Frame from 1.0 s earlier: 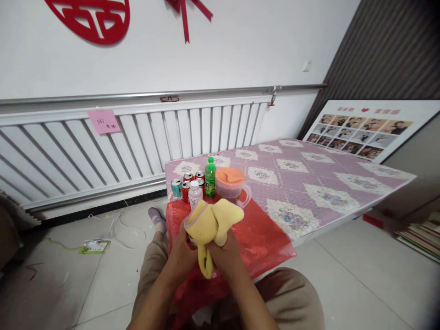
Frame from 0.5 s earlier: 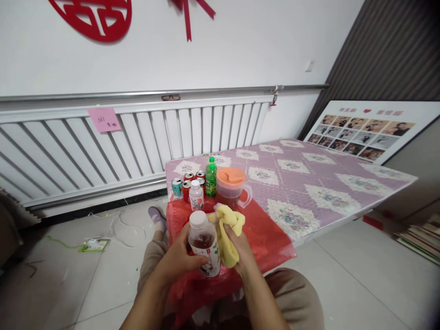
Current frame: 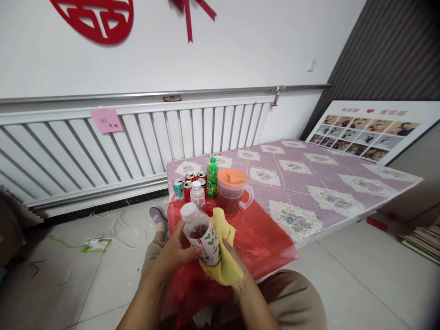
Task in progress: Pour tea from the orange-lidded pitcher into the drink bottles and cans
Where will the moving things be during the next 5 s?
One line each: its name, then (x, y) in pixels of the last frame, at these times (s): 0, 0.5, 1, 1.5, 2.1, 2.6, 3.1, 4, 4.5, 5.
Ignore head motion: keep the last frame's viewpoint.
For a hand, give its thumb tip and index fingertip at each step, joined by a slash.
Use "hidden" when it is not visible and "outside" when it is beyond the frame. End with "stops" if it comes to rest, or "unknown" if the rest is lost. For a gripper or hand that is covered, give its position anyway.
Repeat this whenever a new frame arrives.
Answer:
yellow cleaning cloth: (224, 255) (228, 232) (219, 234) (222, 233) (226, 232) (219, 228) (223, 253) (256, 235) (254, 240) (250, 237)
white-capped tea bottle with white label: (202, 237) (195, 230) (199, 244) (197, 232) (191, 228) (199, 247) (190, 236) (187, 225) (191, 226) (200, 223)
left hand: (203, 247)/(198, 217) (204, 237)/(194, 218) (206, 261)/(203, 232) (198, 246)/(194, 221) (201, 236)/(193, 217) (210, 264)/(207, 228) (194, 246)/(188, 221) (194, 230)/(183, 212) (198, 230)/(186, 216) (206, 228)/(194, 213)
right hand: (220, 236)/(211, 230) (218, 236)/(219, 228) (214, 229)/(209, 227) unknown

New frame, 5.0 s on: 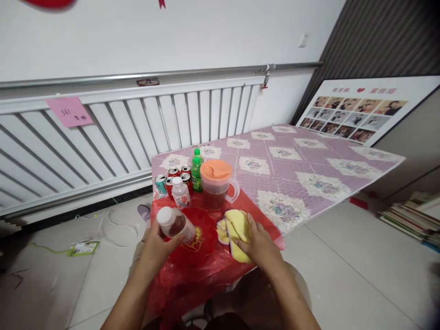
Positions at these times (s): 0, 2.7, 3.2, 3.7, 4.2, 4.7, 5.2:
yellow cleaning cloth: (236, 233) (255, 226) (254, 230) (255, 233) (249, 237) stops
white-capped tea bottle with white label: (177, 225) (193, 226) stops
right hand: (236, 237)/(247, 214) (268, 220)/(264, 217) (254, 262)/(242, 251) (262, 274)/(251, 270) (257, 288)/(247, 276) (236, 266)/(230, 257) (237, 255)/(232, 259)

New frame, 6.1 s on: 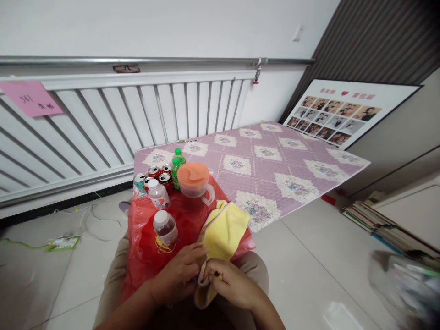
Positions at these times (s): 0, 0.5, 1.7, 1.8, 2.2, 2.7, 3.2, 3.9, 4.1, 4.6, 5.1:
yellow cleaning cloth: (223, 238) (219, 245) (218, 245) (217, 246) (218, 245) (218, 245) (221, 235) (224, 236) (223, 240) (229, 233) (231, 225)
left hand: (201, 278)/(209, 277) (193, 273)/(200, 280) (190, 284)/(194, 294) (189, 284)/(193, 293) (192, 282)/(194, 289) (189, 283)/(192, 290) (192, 261)/(196, 262) (194, 257)/(196, 258) (196, 255)/(196, 256) (204, 240)/(209, 239) (211, 236)/(217, 229)
right hand: (212, 280)/(201, 285) (236, 211)/(232, 213) (231, 198)/(230, 198) (228, 201)/(228, 199) (230, 206)/(232, 202) (236, 206)/(238, 205) (244, 208)/(246, 209) (214, 273)/(210, 271) (221, 274)/(213, 268) (232, 271)/(232, 269) (236, 259)/(243, 247)

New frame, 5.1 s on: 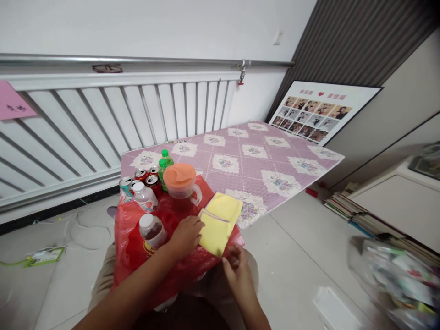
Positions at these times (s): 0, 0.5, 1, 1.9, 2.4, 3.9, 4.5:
yellow cleaning cloth: (219, 223) (219, 220) (226, 210) (219, 218) (220, 214) (206, 211) (194, 218)
left hand: (199, 235)/(205, 228) (199, 236)/(201, 236) (208, 213)/(212, 210) (197, 265)/(204, 258) (198, 268)/(205, 258) (199, 270)/(204, 264) (142, 259)/(145, 249)
right hand: (223, 255)/(230, 243) (222, 253)/(215, 237) (236, 222)/(237, 213) (215, 238)/(212, 228) (219, 232)/(218, 219) (209, 222)/(212, 208) (191, 228)/(196, 213)

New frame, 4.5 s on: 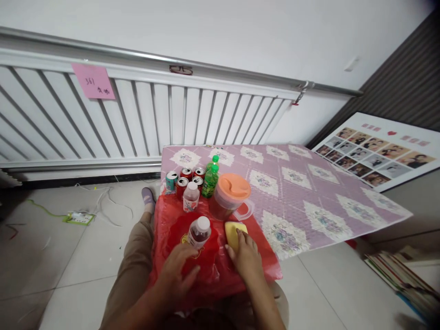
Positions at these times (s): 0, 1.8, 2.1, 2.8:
yellow cleaning cloth: (234, 235) (223, 257) (219, 274) (235, 242)
white-capped tea bottle with white label: (199, 234) (200, 237) (196, 236) (189, 234)
left hand: (193, 264)/(197, 254) (199, 245)/(191, 221) unknown
right hand: (230, 244)/(237, 230) (226, 254)/(224, 234) (223, 268)/(217, 250) (238, 265)/(236, 245)

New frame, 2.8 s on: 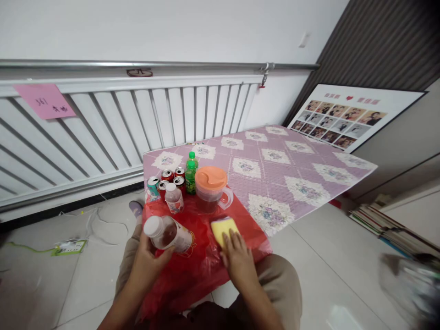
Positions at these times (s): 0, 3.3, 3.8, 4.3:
yellow cleaning cloth: (224, 231) (230, 242) stops
white-capped tea bottle with white label: (169, 235) (230, 165) stops
left hand: (172, 242)/(158, 225) (167, 231)/(165, 225) (172, 200)/(164, 185) (176, 201)/(172, 186)
right hand: (229, 252)/(226, 233) (279, 234)/(279, 232) unknown

